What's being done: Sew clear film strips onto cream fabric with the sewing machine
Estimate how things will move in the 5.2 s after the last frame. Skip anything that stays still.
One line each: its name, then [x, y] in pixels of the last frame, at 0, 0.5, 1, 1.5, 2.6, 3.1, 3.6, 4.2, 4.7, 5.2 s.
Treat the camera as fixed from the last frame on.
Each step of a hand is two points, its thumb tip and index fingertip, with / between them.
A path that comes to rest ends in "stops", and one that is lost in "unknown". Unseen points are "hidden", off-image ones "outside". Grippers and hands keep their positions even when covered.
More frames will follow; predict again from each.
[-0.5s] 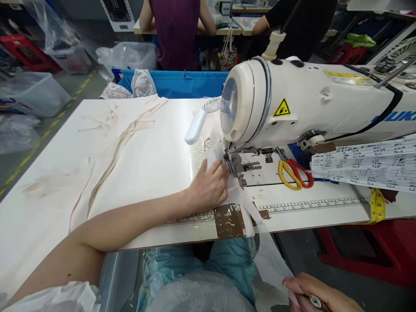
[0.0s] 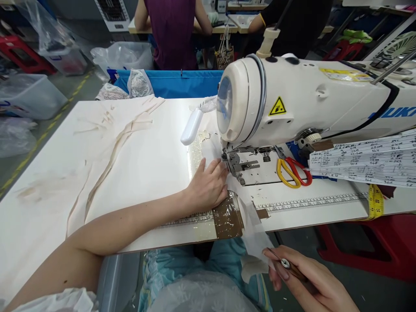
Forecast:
wooden-handled awl: [291, 268] [249, 247] [259, 242] [258, 241] [279, 231] [248, 188] [240, 177] stops
sheer cream fabric piece with edge strip: [247, 212] [230, 213] [236, 207] [234, 205] [240, 208] [233, 181] [228, 176] stops
left hand: [228, 185]/[228, 171] [219, 171]/[223, 165] [221, 174]/[224, 166] [221, 179]/[225, 166] [223, 165]/[223, 168] [222, 161]/[219, 164] [224, 162]/[220, 164] [226, 162]/[220, 164] [227, 162]/[221, 164] [223, 160]/[219, 163]
right hand: [278, 269]/[265, 255] [245, 248]/[234, 245] [256, 246]/[245, 233] [253, 242]/[241, 231] [260, 236]/[249, 219] [248, 193]/[246, 181] [244, 188]/[238, 178] stops

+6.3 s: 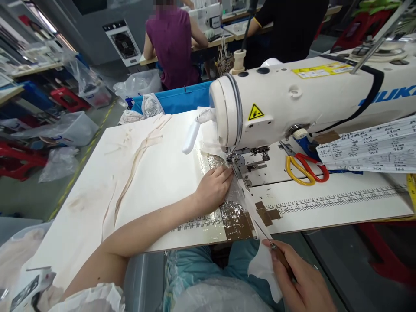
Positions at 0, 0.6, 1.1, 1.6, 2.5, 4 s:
wooden-handled awl: [278, 252] [275, 237] [267, 219] [259, 207] [249, 190] [225, 211]
sheer cream fabric piece with edge strip: [246, 201] [245, 201] [244, 211] [241, 211] [237, 207] [225, 211]
left hand: [226, 184]/[235, 174] [222, 179]/[233, 172] [224, 174]/[232, 170] [222, 173]/[231, 170] [223, 177]/[232, 174] [231, 169]/[231, 171]
right hand: [275, 255]/[263, 242] [269, 238]/[254, 230] [258, 221]/[251, 216] [251, 208]/[245, 206] [241, 195]/[237, 195] [227, 217]/[218, 203]

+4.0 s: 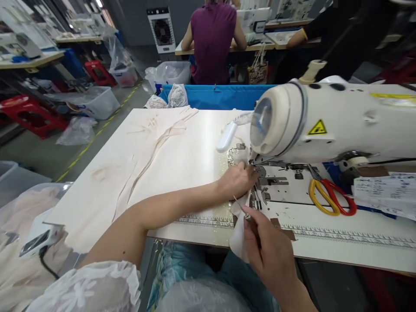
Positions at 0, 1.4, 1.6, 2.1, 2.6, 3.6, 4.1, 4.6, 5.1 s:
wooden-handled awl: [248, 218] [263, 189] [264, 189] [264, 188] [262, 187] [279, 235] [274, 223] [268, 217] [264, 208]
sheer cream fabric piece with edge strip: [240, 217] [246, 197] [246, 197] [247, 196] [246, 194] [257, 219] [258, 219] [258, 215] [254, 208]
left hand: [253, 177]/[250, 179] [249, 171]/[249, 175] [249, 170]/[248, 174] [246, 173]/[249, 172] [243, 170]/[246, 173] [247, 192]/[257, 183] [250, 194]/[257, 180] [252, 203]/[258, 188] [248, 197]/[256, 183]
right hand: [249, 224]/[241, 208] [267, 200]/[261, 188] [269, 201]/[263, 190] [269, 200]/[262, 189] [266, 198]/[262, 188] [286, 243]/[274, 230] [284, 231]/[273, 221] [277, 225]/[266, 214] [271, 214]/[262, 205]

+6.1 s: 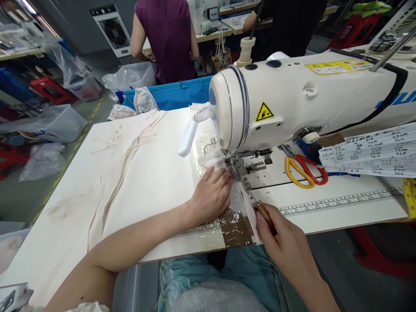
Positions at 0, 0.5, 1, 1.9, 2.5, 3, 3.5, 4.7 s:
wooden-handled awl: [262, 211] [274, 214] [273, 213] [229, 193] [226, 191] [226, 211] [224, 207] hidden
sheer cream fabric piece with edge strip: [228, 180] [221, 169] [214, 161] [210, 154] [207, 148] stops
sheer cream fabric piece with edge strip: [95, 213] [95, 213] [95, 213] [95, 213] [95, 213] [77, 239] [67, 236] [241, 229]
left hand: [231, 195]/[233, 179] [234, 199]/[235, 181] [235, 200]/[236, 182] [226, 188]/[229, 172] [221, 177]/[226, 168] [122, 208]/[126, 200] [98, 225]/[109, 223] [230, 209]/[222, 181]
right hand: [259, 215]/[252, 209] [268, 216]/[260, 208] [270, 219]/[268, 199] [232, 198]/[229, 190] [229, 200]/[227, 190] [227, 220]/[222, 195] [218, 214]/[220, 207] unknown

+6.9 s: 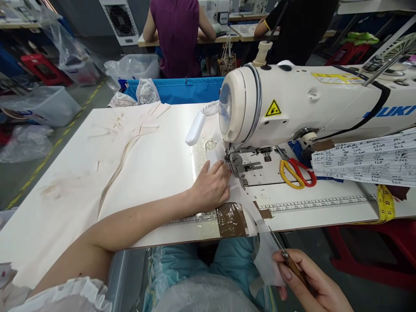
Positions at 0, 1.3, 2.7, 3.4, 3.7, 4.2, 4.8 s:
wooden-handled awl: [290, 263] [253, 237] [265, 223] [252, 198] [242, 182] stops
sheer cream fabric piece with edge strip: [247, 206] [236, 212] [242, 198] [234, 182] [230, 177] stops
left hand: [230, 186]/[231, 173] [226, 179]/[229, 170] [226, 182]/[232, 171] [227, 164]/[225, 167] stops
right hand: [281, 262]/[271, 257] [249, 239]/[239, 232] [260, 227]/[251, 219] [252, 205]/[245, 192] [247, 192]/[240, 180] stops

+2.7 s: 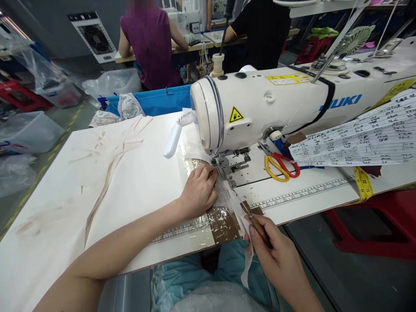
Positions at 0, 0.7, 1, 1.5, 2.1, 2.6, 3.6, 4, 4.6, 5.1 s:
wooden-handled awl: [255, 223] [239, 199] [229, 185] [227, 183] stops
sheer cream fabric piece with edge strip: [231, 201] [222, 186] [217, 182] [216, 180] [216, 180] [216, 179] [215, 176] [216, 176] [217, 179] [217, 181]
left hand: [214, 186]/[219, 174] [213, 168]/[212, 172] [213, 170]/[214, 173] [214, 169]/[214, 171] [215, 170]/[215, 172] [214, 170]/[215, 171] [215, 170]/[212, 171] [215, 170]/[214, 170] [218, 171]/[213, 170] [214, 169]/[213, 172]
right hand: [250, 228]/[242, 220] [240, 207]/[232, 195] [234, 194]/[228, 183] [233, 192]/[227, 183] stops

